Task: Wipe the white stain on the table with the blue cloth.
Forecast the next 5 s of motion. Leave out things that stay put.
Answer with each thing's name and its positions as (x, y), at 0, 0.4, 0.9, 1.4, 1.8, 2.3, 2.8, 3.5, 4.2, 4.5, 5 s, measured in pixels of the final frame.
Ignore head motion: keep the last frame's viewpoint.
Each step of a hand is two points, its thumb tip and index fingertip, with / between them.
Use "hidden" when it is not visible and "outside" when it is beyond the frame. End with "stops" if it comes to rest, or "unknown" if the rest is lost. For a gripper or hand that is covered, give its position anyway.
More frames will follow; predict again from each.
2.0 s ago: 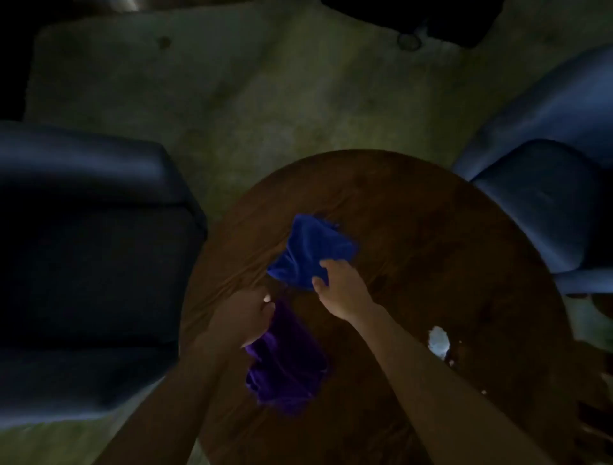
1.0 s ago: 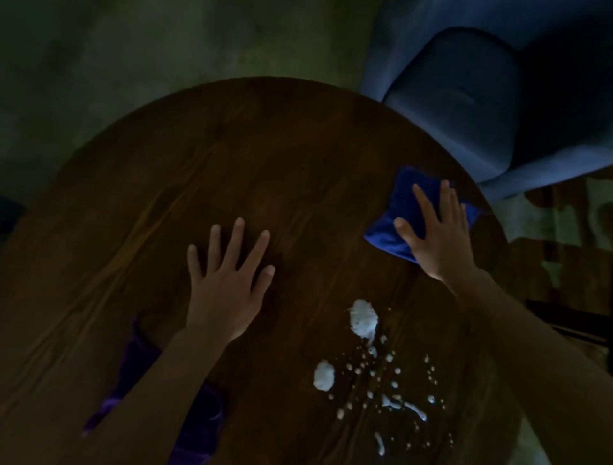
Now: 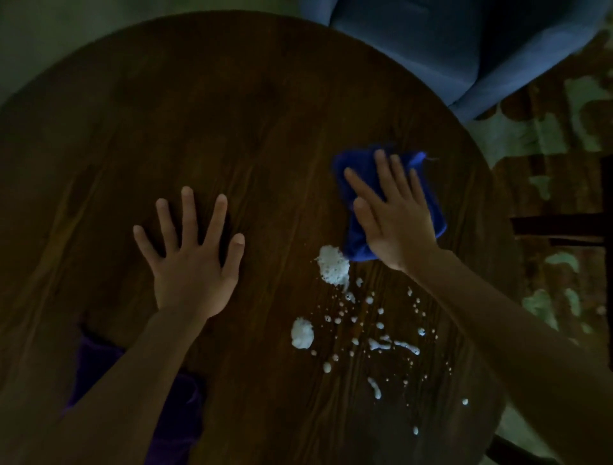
blue cloth: (387, 203) (442, 261) (424, 294) (343, 253) (492, 310) (439, 418) (443, 348) (438, 273) (437, 327) (454, 254) (437, 409)
left hand: (238, 234)/(216, 195) (243, 235)/(221, 195) (244, 234)/(221, 194) (237, 289)/(221, 250) (237, 289)/(224, 250) (240, 288)/(226, 250) (239, 290)/(224, 250) (238, 291)/(224, 250) stops
right hand: (359, 198)/(354, 165) (420, 253)/(411, 219) (396, 295)/(381, 261) (317, 266)/(299, 228) (464, 299)/(464, 260) (409, 396)/(427, 356) (424, 335)/(437, 300) (406, 265)/(405, 227) (411, 332)/(392, 293) (420, 242)/(419, 205) (410, 390)/(426, 351)

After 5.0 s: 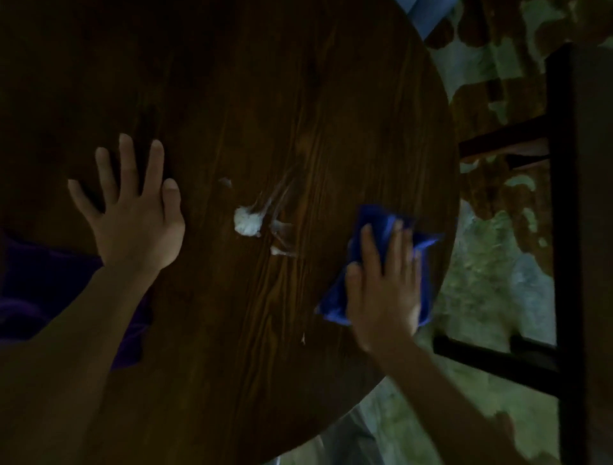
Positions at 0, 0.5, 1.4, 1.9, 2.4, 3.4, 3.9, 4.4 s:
blue cloth: (380, 269) (341, 326) (347, 162) (324, 171) (247, 140) (286, 233) (329, 313) (351, 284)
left hand: (168, 178)/(147, 141) (175, 179)/(157, 143) (172, 179)/(154, 141) (167, 181)/(152, 143) (147, 185)/(116, 148) (140, 183)/(115, 148) (141, 183)/(118, 147) (143, 186)/(121, 149)
right hand: (356, 260)/(372, 227) (321, 303)/(348, 275) (316, 160)/(320, 121) (293, 176)/(288, 140) (234, 164)/(197, 137) (278, 258)/(243, 233) (306, 308)/(320, 270) (323, 285)/(333, 252)

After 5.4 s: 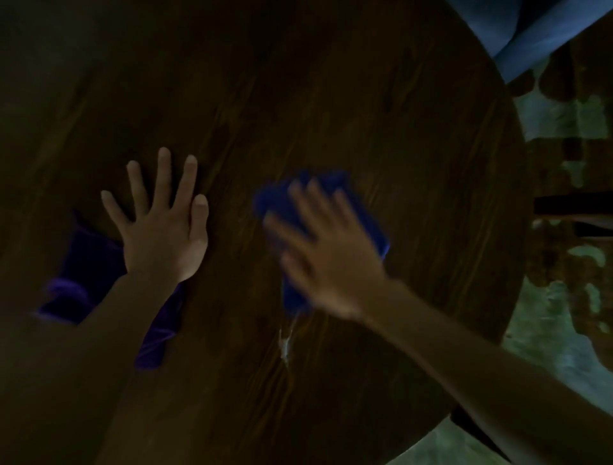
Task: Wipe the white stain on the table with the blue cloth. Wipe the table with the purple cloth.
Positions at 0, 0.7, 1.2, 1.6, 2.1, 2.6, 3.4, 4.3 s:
blue cloth: (319, 238) (334, 384) (319, 311) (372, 175) (102, 134) (84, 136) stops
purple cloth: (110, 292) (110, 292) (110, 292) (110, 292) (110, 292) (110, 292) (240, 279) (460, 297)
left hand: (199, 195)/(184, 157) (205, 193)/(190, 156) (159, 184)/(155, 148) (12, 228)/(10, 191) outside (2, 231)/outside (112, 296)/(100, 250) (220, 274)/(203, 234)
right hand: (284, 254)/(270, 213) (314, 417)/(282, 379) (291, 342)/(269, 302) (338, 153)/(370, 126) (61, 146)/(74, 105) (20, 190)/(31, 137) (220, 309)/(215, 255) (420, 285)/(436, 249)

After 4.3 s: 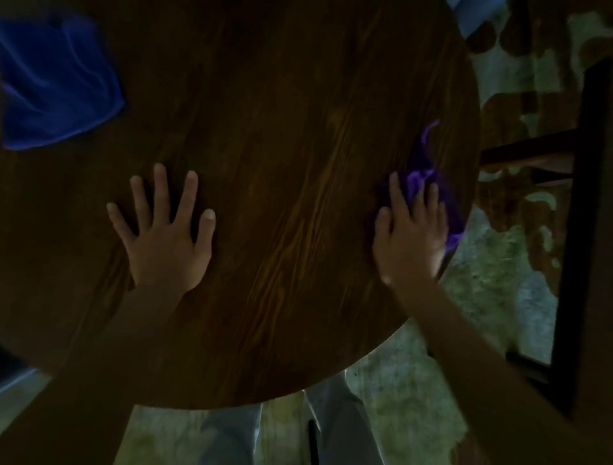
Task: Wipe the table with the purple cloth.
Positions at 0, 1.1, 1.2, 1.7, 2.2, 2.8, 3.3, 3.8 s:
purple cloth: (420, 211) (428, 180) (342, 209) (399, 157) (378, 102) (346, 53) outside (246, 50)
left hand: (206, 210)/(185, 173) (169, 199)/(150, 164) (168, 200)/(150, 164) (168, 198)/(150, 163) (168, 199)/(150, 163) (168, 199)/(137, 161) (167, 201)/(142, 166) (169, 198)/(142, 163)
right hand: (385, 205)/(398, 174) (393, 171)/(411, 142) (304, 232)/(310, 195) (362, 161)/(380, 128) (350, 110)/(374, 79) (307, 61)/(329, 26) (257, 21)/outside (246, 74)/(220, 38)

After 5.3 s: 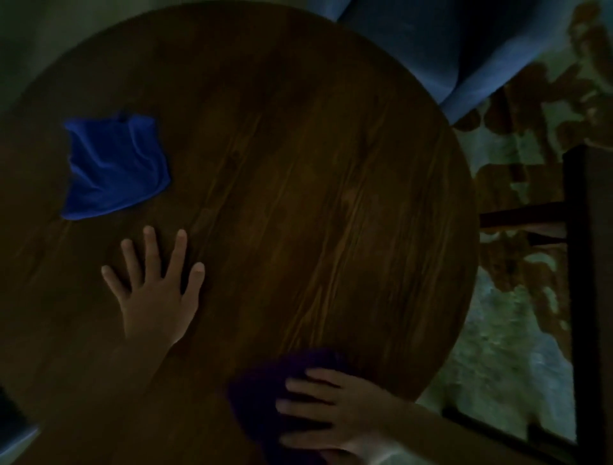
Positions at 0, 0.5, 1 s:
purple cloth: (289, 405) (322, 196) (128, 267)
left hand: (196, 264)/(176, 232) (104, 329)/(85, 291) (81, 355)/(73, 317)
right hand: (320, 441)/(283, 413) (289, 210)/(307, 182) (104, 317)/(114, 274)

